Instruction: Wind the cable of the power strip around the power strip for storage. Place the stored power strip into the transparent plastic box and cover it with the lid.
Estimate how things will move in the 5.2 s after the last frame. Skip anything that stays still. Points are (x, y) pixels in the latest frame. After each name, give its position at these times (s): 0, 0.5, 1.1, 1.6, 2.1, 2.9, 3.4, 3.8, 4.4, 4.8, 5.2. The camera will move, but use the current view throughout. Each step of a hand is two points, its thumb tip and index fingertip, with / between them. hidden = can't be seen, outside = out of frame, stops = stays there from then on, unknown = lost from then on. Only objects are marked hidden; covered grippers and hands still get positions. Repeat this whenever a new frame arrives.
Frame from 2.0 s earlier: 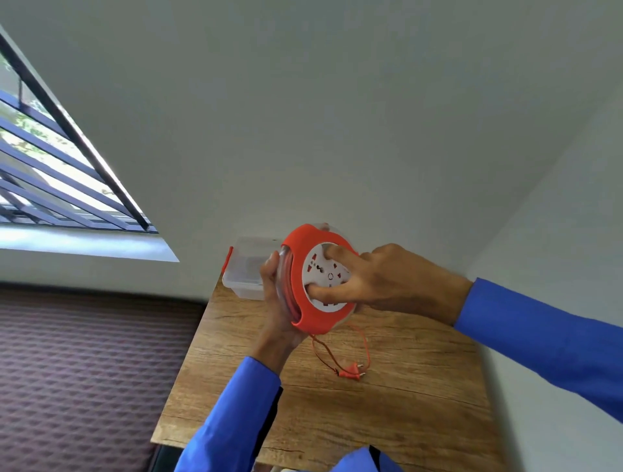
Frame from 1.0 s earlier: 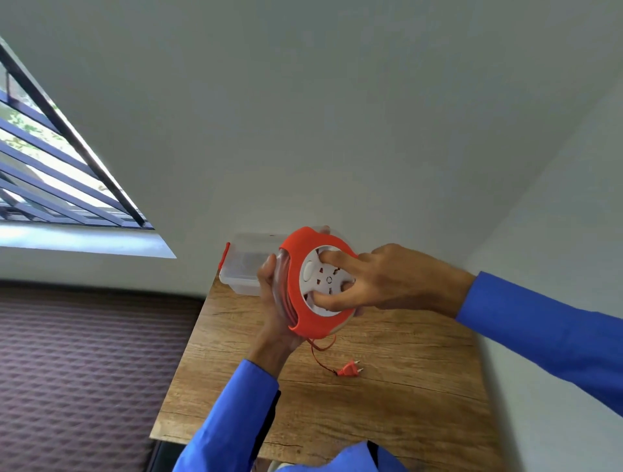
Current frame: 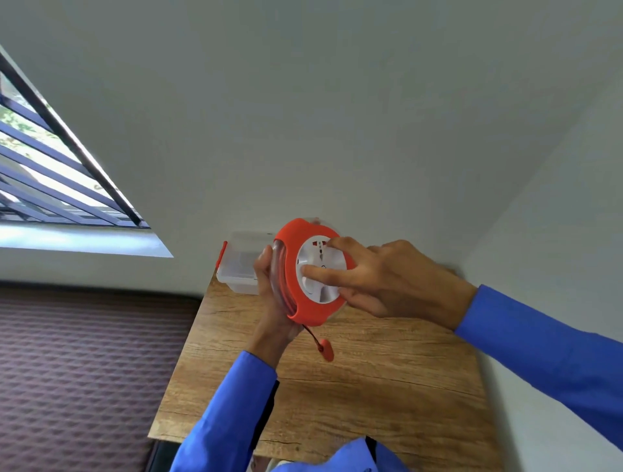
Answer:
orange and white power strip reel: (312, 272) (318, 275) (321, 273) (304, 277) (319, 298) (354, 326) (343, 322) stops
transparent plastic box with red latches: (243, 267) (243, 267) (243, 267) (243, 267) (243, 267) (243, 267) (243, 267) (188, 208) (191, 220) (191, 213) (202, 222)
transparent plastic lid: (245, 255) (245, 255) (245, 255) (245, 255) (245, 255) (245, 255) (245, 255) (189, 205) (191, 217) (191, 210) (201, 218)
left hand: (275, 240)/(322, 232) (293, 241)/(326, 228) (291, 245)/(318, 228) (267, 256)/(299, 248) (282, 281)/(309, 278) (335, 332)/(326, 337) (203, 273)/(204, 275) (225, 254)/(221, 266) (213, 256)/(221, 267) (225, 269)/(221, 263) (226, 280)/(225, 269)
right hand: (338, 293)/(308, 264) (313, 281)/(328, 245) (320, 246)/(336, 273) (344, 250)/(351, 250) (338, 303)/(335, 300) (368, 322)/(374, 317) (306, 249)/(311, 253) (305, 250)/(307, 261) (306, 269)/(304, 271) (290, 265)/(299, 272) (300, 275)/(306, 278)

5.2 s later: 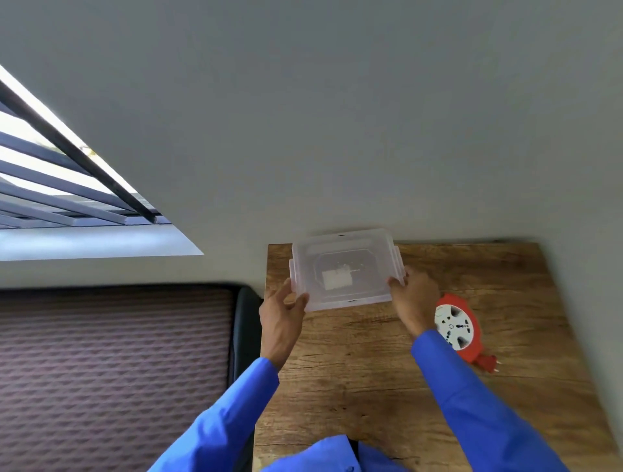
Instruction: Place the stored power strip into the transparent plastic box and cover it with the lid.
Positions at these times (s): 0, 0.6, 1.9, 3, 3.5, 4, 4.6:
left hand: (303, 294)/(295, 278) (309, 263)/(293, 250) (303, 267)/(295, 264) (296, 265)/(304, 269) (303, 266)/(300, 271) (311, 259)/(313, 268) (300, 261)/(298, 261)
right hand: (391, 278)/(396, 280) (381, 279)/(399, 272) (399, 259)/(402, 254) (398, 256)/(405, 255) (394, 252)/(402, 252) (401, 250)/(399, 253) (407, 259)/(405, 255)

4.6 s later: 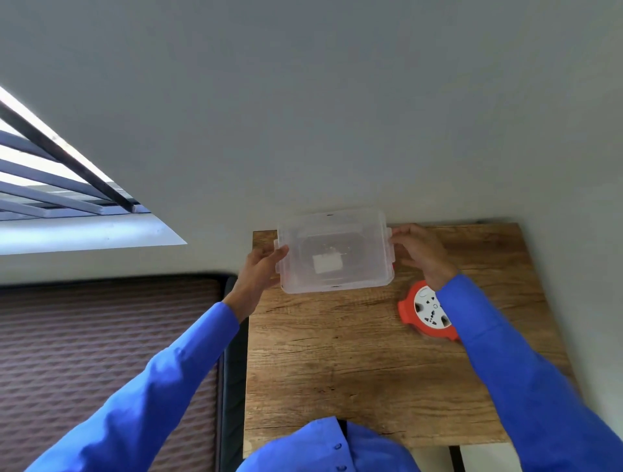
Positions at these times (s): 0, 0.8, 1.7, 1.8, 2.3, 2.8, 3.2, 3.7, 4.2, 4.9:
orange and white power strip reel: (431, 308) (431, 308) (431, 308) (431, 308) (432, 306) (454, 261) (343, 243) (327, 252) stops
transparent plastic lid: (335, 250) (350, 324) (342, 349) stops
left hand: (283, 246)/(282, 246) (279, 333)/(284, 327) (365, 334)/(365, 331) (385, 328)/(382, 324) (369, 320)/(369, 317) (300, 282)/(287, 286) (299, 277)/(293, 279) stops
right hand: (391, 241)/(389, 237) (415, 325)/(416, 314) (480, 324)/(482, 319) (470, 314)/(476, 313) (449, 309)/(455, 306) (487, 269)/(490, 258) (362, 238)/(370, 231) (336, 230)/(328, 222) (346, 233)/(351, 225) (345, 231)/(348, 236)

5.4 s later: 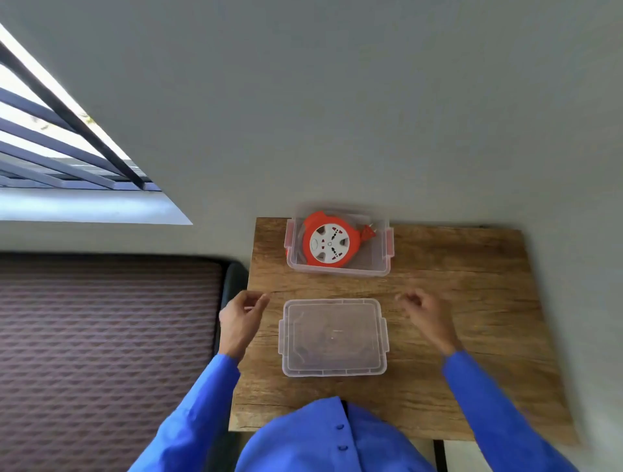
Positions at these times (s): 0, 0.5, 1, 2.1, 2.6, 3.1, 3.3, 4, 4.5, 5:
transparent plastic lid: (334, 337) (328, 332) (347, 244) (339, 240) (337, 240) (338, 240) (339, 241) (338, 240) stops
left hand: (266, 294)/(265, 297) (257, 309)/(275, 309) (291, 234)/(293, 235) (295, 202)/(295, 213) (294, 203)/(294, 214) (295, 207)/(296, 216) (295, 233)/(302, 243) (292, 234)/(290, 237) (291, 240)/(284, 215) (323, 211)/(300, 180)
right hand: (397, 299)/(398, 300) (391, 324)/(381, 319) (399, 242)/(405, 270) (383, 208)/(383, 223) (388, 248)/(381, 255) (390, 244)/(396, 237) (392, 248)/(395, 238) (383, 244)/(387, 246) (381, 240)/(386, 243) (430, 223)/(436, 205)

